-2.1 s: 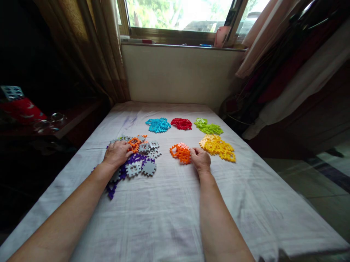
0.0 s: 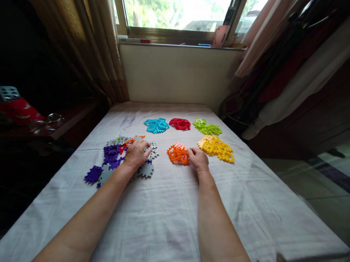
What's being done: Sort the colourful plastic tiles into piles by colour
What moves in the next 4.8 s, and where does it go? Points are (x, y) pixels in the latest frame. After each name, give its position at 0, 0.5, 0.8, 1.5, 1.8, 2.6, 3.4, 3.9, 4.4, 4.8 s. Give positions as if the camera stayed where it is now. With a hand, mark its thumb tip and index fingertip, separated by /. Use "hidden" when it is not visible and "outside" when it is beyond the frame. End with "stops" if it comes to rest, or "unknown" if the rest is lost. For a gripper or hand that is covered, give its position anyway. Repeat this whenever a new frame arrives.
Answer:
orange open-frame tile: (130, 143) (133, 142) (165, 142) hidden hidden hidden hidden hidden hidden hidden
orange toothed tile: hidden hidden hidden hidden (145, 146) (143, 147) (166, 143) (168, 147) (168, 147) hidden
small orange tile: (141, 137) (141, 137) (141, 137) (141, 137) (141, 137) (141, 137) (141, 137) (143, 138) (145, 139) (171, 144)
left hand: (150, 150)/(149, 150) (135, 146)/(134, 146) (163, 147)/(163, 147) (143, 150)/(145, 147) (128, 152)/(130, 151) (138, 150)/(137, 149) (165, 148)/(166, 141) (153, 140)/(153, 136) (146, 140)/(145, 139) (172, 144)/(172, 141)

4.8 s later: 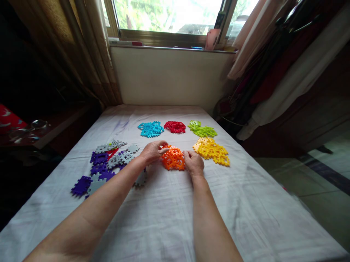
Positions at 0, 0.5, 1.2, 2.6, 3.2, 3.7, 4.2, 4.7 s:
pile of orange tiles: (173, 158) (167, 155) (169, 145) stops
red triangular tile: (112, 153) (112, 153) (112, 153) (112, 153) (133, 161) (154, 157) (156, 148) (174, 127)
left hand: (166, 149)/(166, 146) (120, 161)/(122, 156) (83, 162)/(84, 160) (94, 157)/(105, 156) (94, 161)/(104, 159) (98, 161)/(105, 160) (102, 161)/(107, 160) (102, 161)/(107, 160)
right hand: (184, 151)/(183, 159) (162, 159)/(167, 148) (163, 147)/(166, 142) (141, 163)/(141, 162) (131, 163)/(137, 159) (158, 153)/(156, 155) (160, 147)/(160, 149) (175, 127)/(175, 127)

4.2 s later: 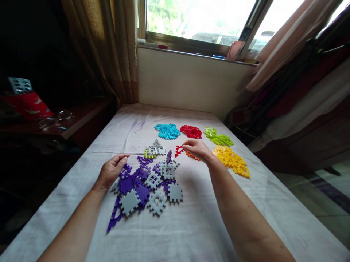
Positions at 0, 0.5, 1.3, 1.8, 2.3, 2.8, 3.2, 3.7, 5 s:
red triangular tile: (179, 151) (195, 131) hidden hidden hidden hidden hidden hidden hidden
lime green tile: (148, 154) (148, 154) (146, 152) (183, 146) hidden hidden hidden hidden hidden
heap of purple and grey tiles: (144, 184) (144, 184) (144, 184) (144, 184) (144, 184) (144, 184) (149, 185) (153, 177) (152, 172)
solid grey square tile: (175, 193) (175, 193) (175, 193) (175, 193) (175, 193) (175, 193) (176, 195) (175, 188) (207, 179)
grey square tile with cut-outs: (157, 202) (157, 202) (157, 202) (157, 202) (157, 202) (157, 202) (157, 202) (159, 195) (157, 199)
solid grey square tile: (129, 202) (129, 202) (129, 202) (129, 202) (129, 202) (129, 202) (129, 202) (138, 189) (134, 189)
left hand: (128, 158)/(129, 157) (128, 158)/(129, 157) (127, 158)/(129, 157) (127, 159)/(128, 157) (128, 159)/(130, 158) (129, 159)/(130, 158) (134, 184)/(130, 161) (147, 188)/(141, 166) (129, 176)/(130, 172)
right hand: (183, 150)/(182, 151) (196, 131)/(194, 132) (153, 156)/(151, 156) (183, 152)/(183, 156) (182, 140)/(182, 137) (149, 155)/(151, 148) (173, 192)/(174, 168) (171, 194)/(174, 175) (159, 199)/(157, 196)

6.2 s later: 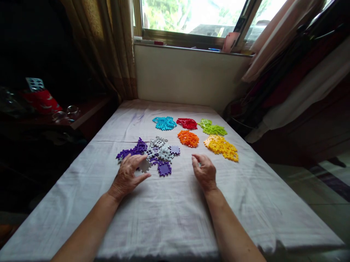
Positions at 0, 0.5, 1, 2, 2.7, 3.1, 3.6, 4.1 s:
solid grey square tile: (144, 165) (172, 163) (205, 163) (206, 167) stops
grey four-hole square tile: (165, 154) (165, 154) (165, 154) (166, 153) (197, 156) stops
solid purple square tile: (164, 168) (164, 168) (158, 167) (147, 166) stops
left hand: (148, 173)/(146, 157) (170, 175)/(169, 154) (162, 175)/(165, 172) (146, 161)/(148, 159) (140, 157)/(142, 156) (141, 158)/(143, 156) stops
right hand: (194, 158)/(191, 156) (179, 163)/(176, 161) (211, 160)/(206, 158) (167, 158)/(167, 150) (194, 157)/(195, 153) (168, 162)/(172, 162) stops

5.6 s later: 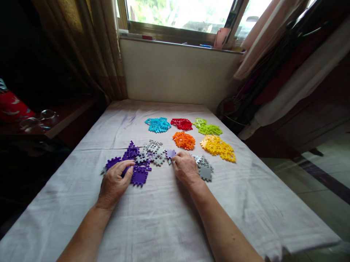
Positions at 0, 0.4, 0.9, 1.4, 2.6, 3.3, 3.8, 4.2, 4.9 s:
small grey toothed tile: (171, 156) (168, 155) (169, 159) (184, 158) hidden hidden hidden hidden hidden
grey perforated tile: (159, 159) (159, 159) (159, 159) (159, 159) (157, 162) (190, 164) (190, 166) (190, 166) hidden
grey four-hole square tile: (142, 156) (142, 156) (142, 156) (142, 156) (142, 156) (142, 156) (141, 158) (150, 156) (195, 162)
left hand: (132, 167)/(134, 165) (132, 167)/(134, 165) (133, 168)/(136, 166) (133, 169)/(136, 166) (136, 169)/(138, 166) (134, 169)/(137, 166) (118, 162)/(119, 158) stops
right hand: (176, 162)/(172, 161) (169, 163)/(170, 159) (170, 164)/(172, 163) (185, 162)/(184, 162) (156, 168)/(160, 163) (189, 168)/(189, 163) (144, 164)/(140, 154) (147, 162)/(149, 152) (194, 162)/(199, 157)

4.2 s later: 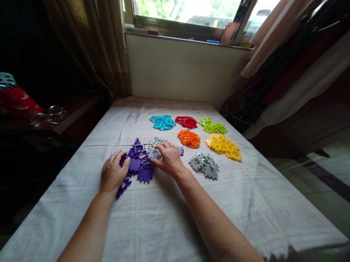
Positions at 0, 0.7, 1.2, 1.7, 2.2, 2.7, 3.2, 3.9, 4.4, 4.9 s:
grey four-hole square tile: (155, 153) (200, 160) (201, 160) hidden hidden hidden hidden hidden hidden hidden
grey lattice tile: (161, 147) (161, 147) (165, 148) (188, 152) (200, 158) hidden hidden hidden hidden hidden
grey lattice tile: hidden (157, 146) (157, 146) (157, 146) (157, 146) (157, 146) (160, 146) (208, 157) (206, 159) hidden
grey triangular tile: hidden hidden hidden (160, 141) (160, 141) (160, 141) (160, 141) (160, 141) (158, 142) (194, 147)
right hand: (153, 159)/(154, 150) (200, 160)/(204, 155) (164, 153)/(167, 150) (186, 154)/(188, 149) (217, 163)/(218, 163) (169, 151)/(172, 146) (165, 148)/(164, 147) (212, 154)/(211, 150) (160, 146)/(159, 143) (190, 150)/(191, 146)

